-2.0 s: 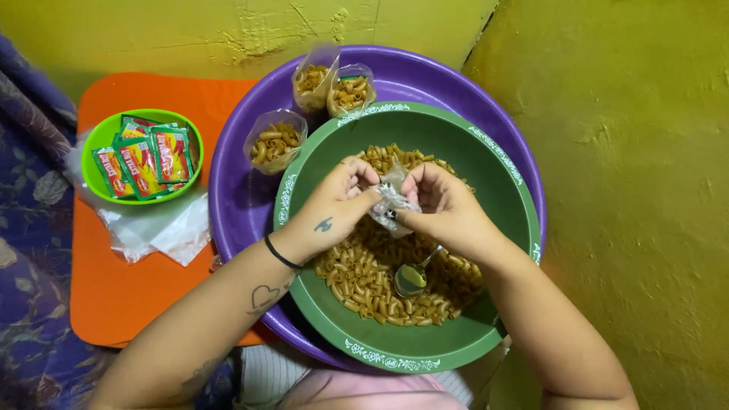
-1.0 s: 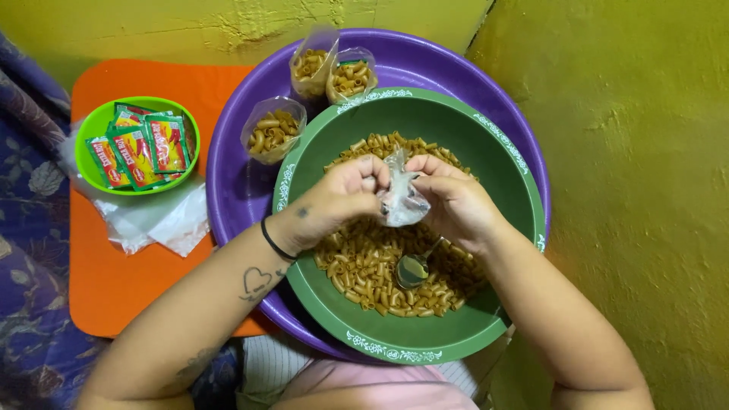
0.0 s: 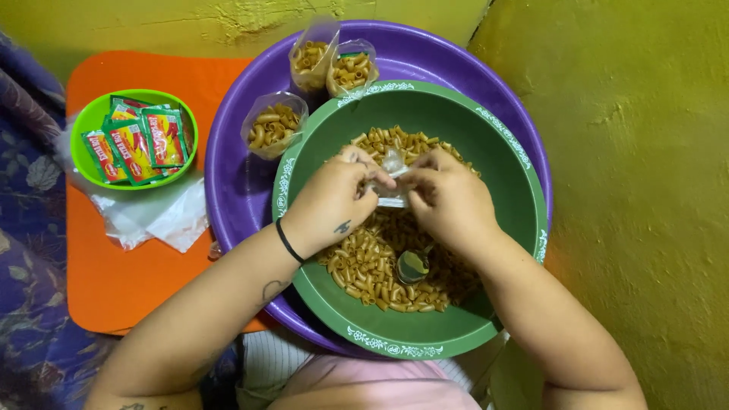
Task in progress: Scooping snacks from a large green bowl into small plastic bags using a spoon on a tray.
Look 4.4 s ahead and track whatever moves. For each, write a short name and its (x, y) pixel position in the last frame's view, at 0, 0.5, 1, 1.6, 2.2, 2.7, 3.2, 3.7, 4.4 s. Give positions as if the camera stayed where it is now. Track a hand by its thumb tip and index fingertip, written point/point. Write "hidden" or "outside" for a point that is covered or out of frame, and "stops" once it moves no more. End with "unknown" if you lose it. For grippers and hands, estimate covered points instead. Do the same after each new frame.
small clear plastic bag: (392, 182) (389, 185) (386, 178) (386, 188) (390, 179) (380, 158) (383, 158) (380, 169) (390, 181)
metal spoon: (419, 260) (419, 260) (419, 260) (419, 260) (422, 250) (436, 186) (432, 171) (466, 158) (411, 180)
left hand: (369, 191)/(388, 186) (394, 190)/(379, 167) (368, 184)/(387, 161) (365, 187)/(387, 171) (364, 184)/(385, 164) (353, 169)/(375, 140) (356, 171)/(378, 141) (361, 183)/(369, 165) (365, 188)/(390, 156)
right hand: (415, 194)/(403, 188) (399, 204)/(387, 170) (417, 189)/(395, 189) (408, 193)/(408, 188) (449, 227)/(441, 229) (464, 199)/(465, 157) (441, 167)/(445, 153) (495, 136)/(503, 125) (427, 187)/(416, 178)

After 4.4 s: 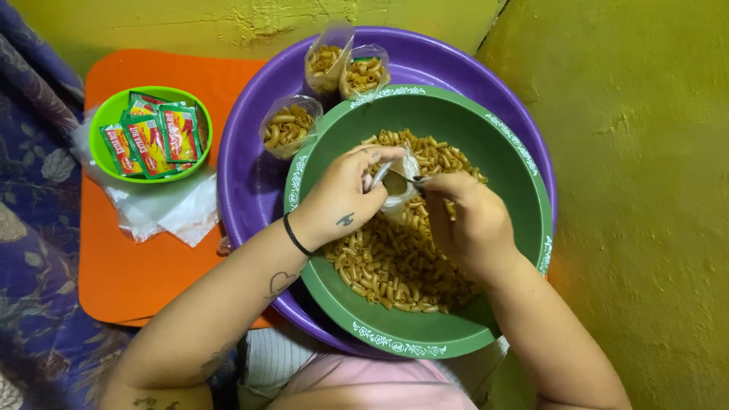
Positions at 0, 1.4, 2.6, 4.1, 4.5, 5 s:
small clear plastic bag: (398, 184) (386, 163) (395, 188) (398, 190) (401, 200) (401, 199)
metal spoon: (419, 182) (436, 178) (437, 182) (430, 182) (447, 175) (437, 179)
left hand: (373, 190)/(398, 159) (364, 176)/(386, 134) (372, 194)/(400, 161) (373, 185)/(406, 165) (387, 196)/(391, 179) (378, 181)/(390, 178)
right hand: (433, 191)/(423, 182) (451, 173)/(455, 161) (451, 185)/(444, 178) (432, 181)/(423, 177) (439, 180)/(437, 172) (441, 185)/(430, 178)

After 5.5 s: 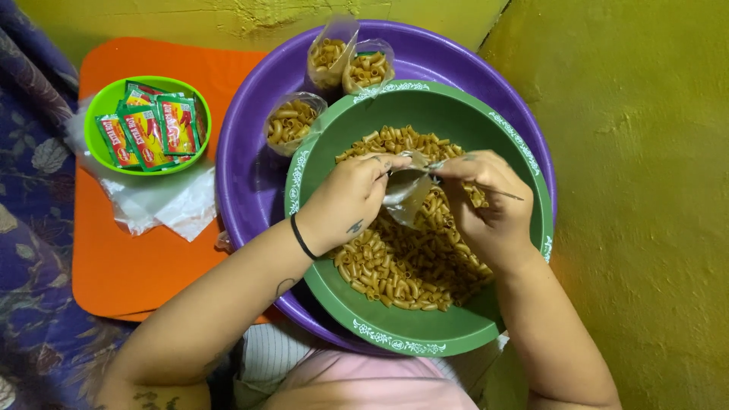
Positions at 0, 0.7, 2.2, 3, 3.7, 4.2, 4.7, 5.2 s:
small clear plastic bag: (407, 191) (404, 193) (414, 170) (420, 184) (423, 180) (420, 175) (419, 182) (421, 186)
metal spoon: (444, 173) (440, 178) (462, 190) (475, 205) (470, 205) (460, 206) (461, 204) (468, 191)
left hand: (379, 174)/(405, 169) (388, 166)/(406, 139) (388, 137)/(402, 142) (385, 144)/(413, 162) (396, 154)/(414, 160) (403, 149)/(423, 168) (403, 148)/(418, 166) (411, 138)/(411, 150)
right hand: (447, 172)/(440, 169) (437, 177)/(428, 181) (455, 184)/(451, 196) (463, 180)/(461, 196) (460, 187)/(457, 201) (447, 191)/(442, 201) (450, 189)/(445, 199) (451, 173)/(442, 167)

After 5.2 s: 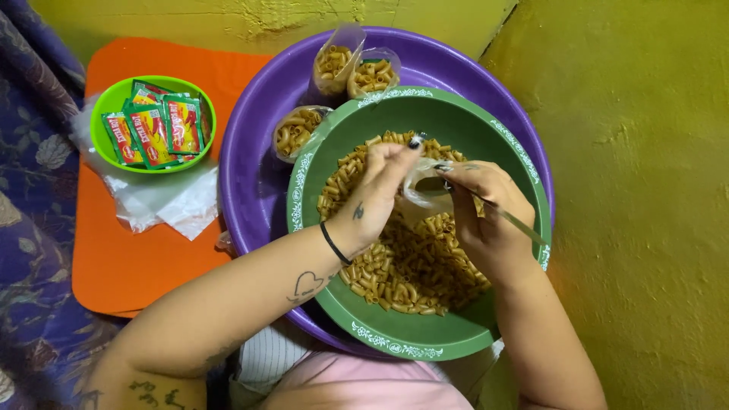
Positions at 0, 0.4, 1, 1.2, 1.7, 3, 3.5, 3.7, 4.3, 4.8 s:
small clear plastic bag: (426, 190) (420, 181) (414, 195) (428, 195) (418, 194) (430, 185) (425, 183) (428, 185) (425, 178) (410, 180)
metal spoon: (473, 196) (465, 182) (461, 212) (476, 184) (440, 160) (472, 168) (472, 165) (481, 161) (442, 187) (438, 193)
left hand: (418, 143)/(416, 155) (408, 158)/(420, 160) (417, 174)/(410, 168) (424, 177)/(424, 181) (411, 167)/(412, 176) (402, 186)/(419, 181) (404, 190)/(431, 167) (400, 187)/(427, 163) (400, 187)/(420, 167) (391, 190)/(406, 171)
right hand: (456, 178)/(447, 173) (444, 180)/(443, 173) (430, 183)/(430, 181) (447, 170)/(446, 168) (431, 191)/(431, 175) (457, 173)/(463, 165) (451, 174)/(450, 167) (459, 173)/(458, 162) (447, 184)/(441, 188) (433, 195)/(429, 189)

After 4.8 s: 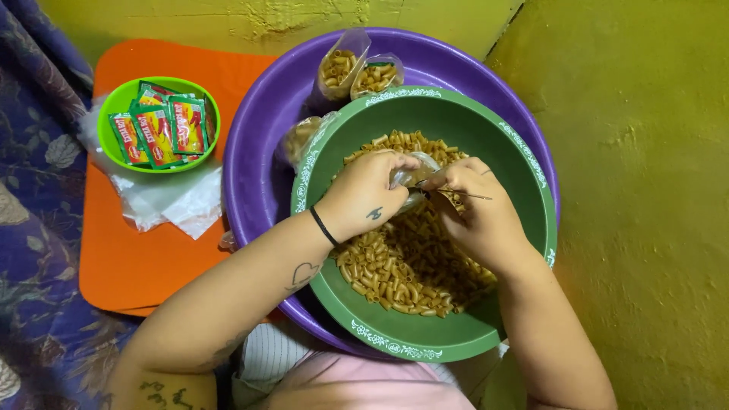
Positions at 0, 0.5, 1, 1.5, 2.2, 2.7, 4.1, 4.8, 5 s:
small clear plastic bag: (415, 180) (426, 198) stops
metal spoon: (442, 191) (463, 194) stops
snack-filled plastic bag: (303, 140) (303, 140) (307, 135) (303, 138) (310, 122) (309, 113) (314, 114) hidden hidden
left hand: (396, 189)/(411, 171) (332, 165)/(288, 143) (298, 158)/(293, 189) (282, 144)/(282, 167) (283, 134)/(278, 154) (299, 136)/(295, 126) (313, 141)/(303, 135) (358, 98)/(354, 86) (354, 85)/(353, 82)
right hand: (438, 195)/(434, 189) (474, 162)/(497, 128) (414, 143)/(415, 129) (333, 122)/(343, 120) (336, 82)/(337, 84) (337, 114)/(332, 93) (342, 101)/(341, 93) (414, 69)/(418, 67) (413, 68)/(416, 66)

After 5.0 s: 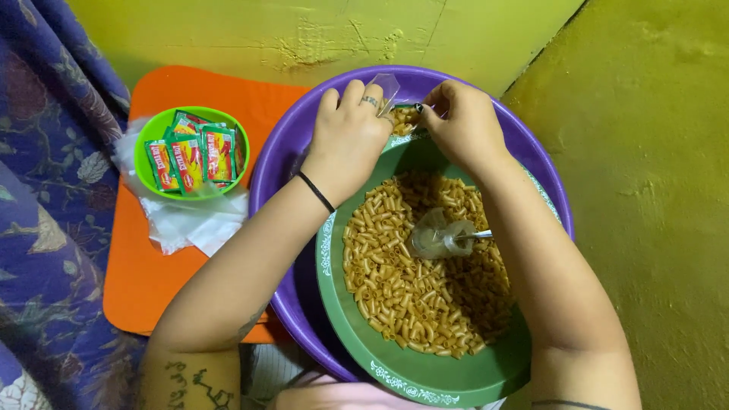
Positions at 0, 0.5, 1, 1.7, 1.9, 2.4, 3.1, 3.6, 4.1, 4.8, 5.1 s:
small clear plastic bag: (440, 237) (440, 237) (440, 237) (440, 237) (440, 237) (440, 237) (457, 249) (451, 246) (438, 243) stops
metal spoon: (474, 236) (474, 236) (474, 236) (474, 236) (474, 236) (474, 236) (493, 242) (482, 245) (449, 249) (510, 297) (522, 295)
snack-filled plastic bag with green sachet: (403, 120) (406, 114) (404, 112) (404, 115) (402, 116) (388, 123) (408, 126) stops
left hand: (374, 126)/(373, 123) (371, 122)/(377, 108) (368, 123)/(377, 101) (376, 127)/(377, 123) (377, 126)/(383, 108) (366, 123)/(379, 105) (437, 255)/(442, 229) (430, 261)/(447, 244) (421, 240)/(420, 236) (404, 233)/(423, 231) (410, 237)/(421, 230)
right hand: (430, 112)/(434, 110) (436, 98)/(433, 97) (435, 92)/(430, 88) (420, 104)/(414, 94) (416, 108)/(409, 84) (391, 110)/(388, 101) (520, 247)/(548, 220) (511, 255)/(508, 244) (461, 260)/(459, 243) (508, 290)/(493, 282) (543, 310)/(535, 299)

